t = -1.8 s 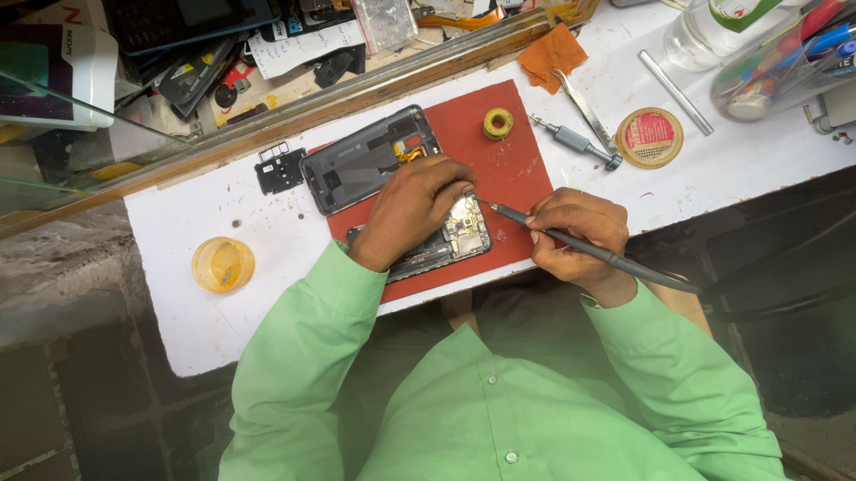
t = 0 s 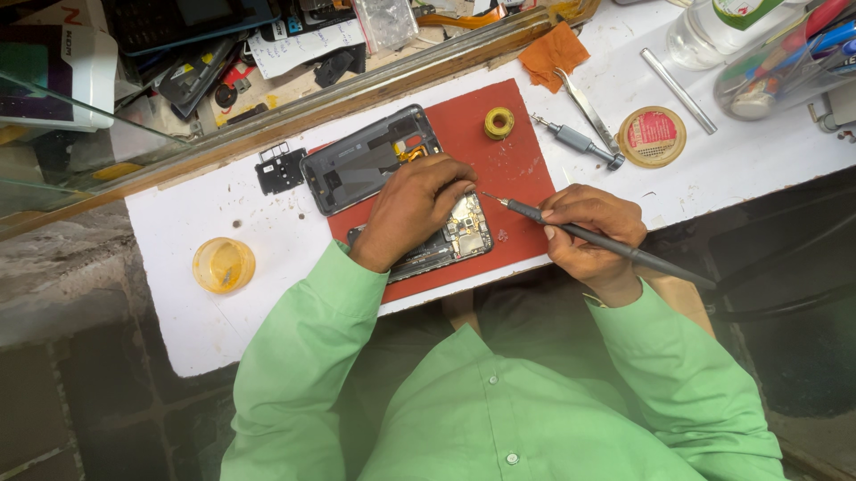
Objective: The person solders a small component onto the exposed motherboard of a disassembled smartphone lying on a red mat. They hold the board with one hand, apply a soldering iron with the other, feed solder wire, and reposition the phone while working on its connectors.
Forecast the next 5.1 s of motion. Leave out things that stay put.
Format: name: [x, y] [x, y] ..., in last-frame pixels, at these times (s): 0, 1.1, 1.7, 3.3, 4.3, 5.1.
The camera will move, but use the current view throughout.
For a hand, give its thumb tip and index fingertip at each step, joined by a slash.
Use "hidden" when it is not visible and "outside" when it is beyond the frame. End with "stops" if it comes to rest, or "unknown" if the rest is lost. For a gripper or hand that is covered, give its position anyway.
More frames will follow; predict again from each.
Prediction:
dark grey soldering iron: [593, 238] [612, 166] [607, 169] [509, 228] [620, 281] [605, 259]
small thin wire piece: [481, 194] hidden hidden hidden [553, 306] hidden
left hand: [472, 185]/[468, 178] [430, 152]/[438, 146] [444, 216]/[460, 206] [512, 232]/[530, 234] [532, 305]/[543, 298] [406, 240]/[401, 229]
right hand: [551, 223]/[551, 213] [601, 154]/[590, 152] [594, 150]/[576, 154] unknown

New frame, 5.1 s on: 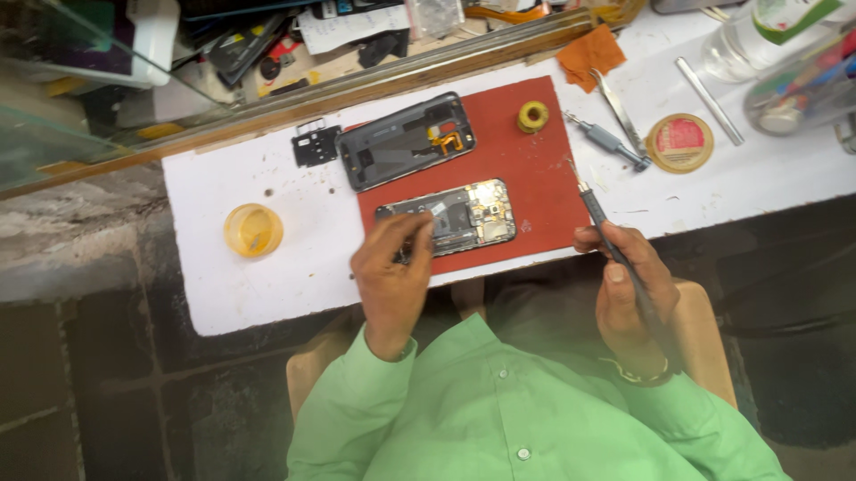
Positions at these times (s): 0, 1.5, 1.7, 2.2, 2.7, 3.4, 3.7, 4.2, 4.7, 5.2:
dark grey soldering iron: [619, 261] [481, 277] [476, 277] [483, 272] [488, 272] [519, 265] [518, 265] [538, 263] [555, 221] [591, 211]
small thin wire piece: hidden [442, 290] [436, 289] [429, 265] hidden hidden hidden [285, 204] [382, 179] hidden
left hand: [427, 227]/[423, 216] [438, 289]/[434, 280] [431, 293]/[427, 286] [411, 264]/[416, 251] [371, 250]/[371, 237] [265, 207]/[266, 205] [262, 207]/[259, 204] [271, 206]/[275, 199] [365, 187]/[375, 180] [385, 206]/[386, 197]
right hand: [612, 268]/[610, 225] [447, 294]/[464, 291] [446, 296]/[463, 290] [444, 283]/[461, 268] [448, 282]/[466, 272] [480, 275]/[494, 265] [480, 275]/[494, 265] [514, 268]/[516, 251] [585, 214]/[543, 206] [608, 199]/[571, 188]

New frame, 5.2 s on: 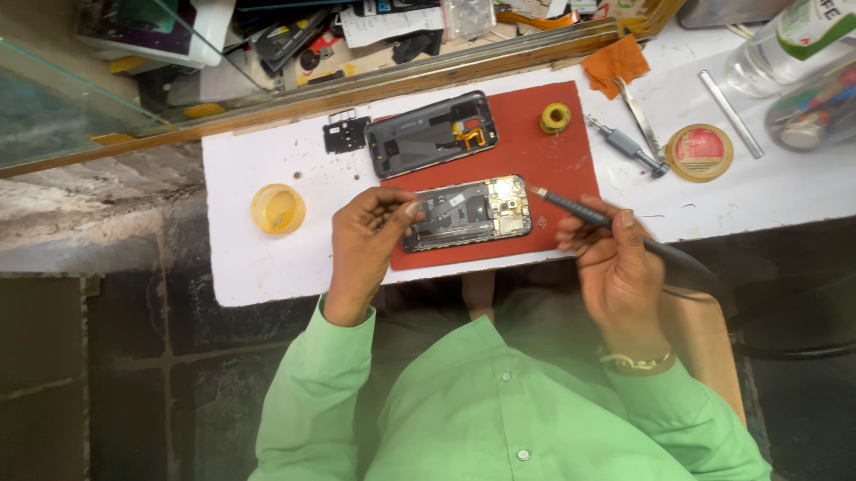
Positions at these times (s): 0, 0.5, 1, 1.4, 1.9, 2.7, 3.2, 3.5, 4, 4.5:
dark grey soldering iron: [609, 224] [656, 266] [707, 262] [674, 232] [678, 237] [656, 206] [646, 191] [577, 147] [624, 165] [623, 190]
yellow solder wire spool: [555, 118] [555, 118] [555, 118] [555, 118] [555, 118] [555, 118] [555, 118] [552, 127] [562, 162] [554, 178]
left hand: [410, 206]/[412, 198] [395, 214]/[393, 207] [396, 218]/[394, 209] [299, 216]/[295, 210] [279, 216]/[279, 213] [393, 216]/[389, 211] [420, 210]/[416, 207] [478, 217]/[476, 209] [529, 205]/[531, 195] [524, 203]/[526, 191]
right hand: [626, 213]/[590, 201] [649, 248]/[636, 235] [714, 244]/[689, 236] [676, 215]/[655, 206] [682, 217]/[662, 209] [635, 187]/[633, 175] [620, 165]/[615, 148] [563, 133]/[555, 120] [578, 159]/[598, 143] [563, 180]/[594, 159]

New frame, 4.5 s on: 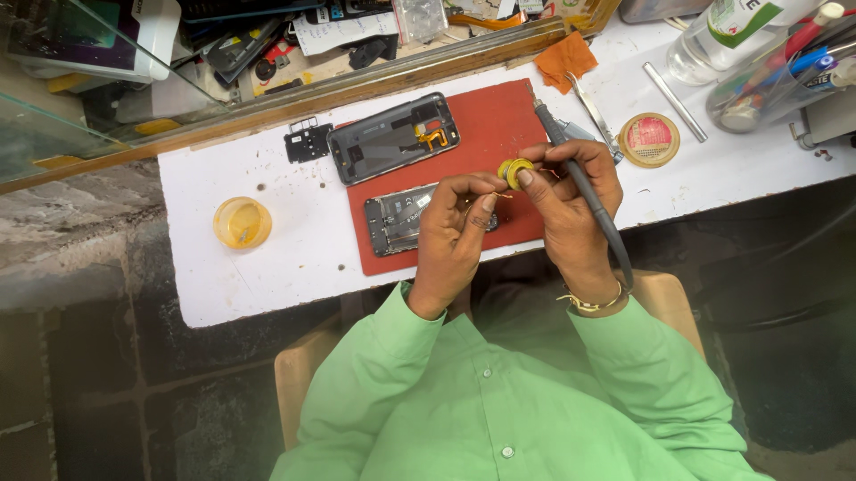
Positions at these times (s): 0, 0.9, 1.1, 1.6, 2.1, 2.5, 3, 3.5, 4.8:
dark grey soldering iron: [580, 180] [579, 178] [578, 175] [565, 132] [603, 169] [596, 197] [592, 195] [590, 195] [625, 244]
yellow solder wire spool: [515, 174] [512, 178] [511, 175] [509, 126] stops
small thin wire piece: [504, 195] [497, 198] [500, 203] [495, 218] [447, 221] [412, 223] [415, 226] [417, 226] hidden
left hand: [489, 199]/[490, 188] [483, 201]/[486, 191] [486, 206]/[487, 198] [480, 223]/[481, 214] [430, 227]/[425, 220] [402, 228]/[397, 223] [407, 234]/[400, 230] [409, 232]/[402, 228] [499, 204]/[496, 200]
right hand: [524, 175]/[551, 153] [523, 176]/[550, 153] [523, 172]/[550, 150] [510, 117]/[524, 98] [567, 147]/[557, 133] [556, 179]/[557, 165] [551, 178]/[552, 164] [547, 181]/[548, 164] [588, 227]/[588, 213]

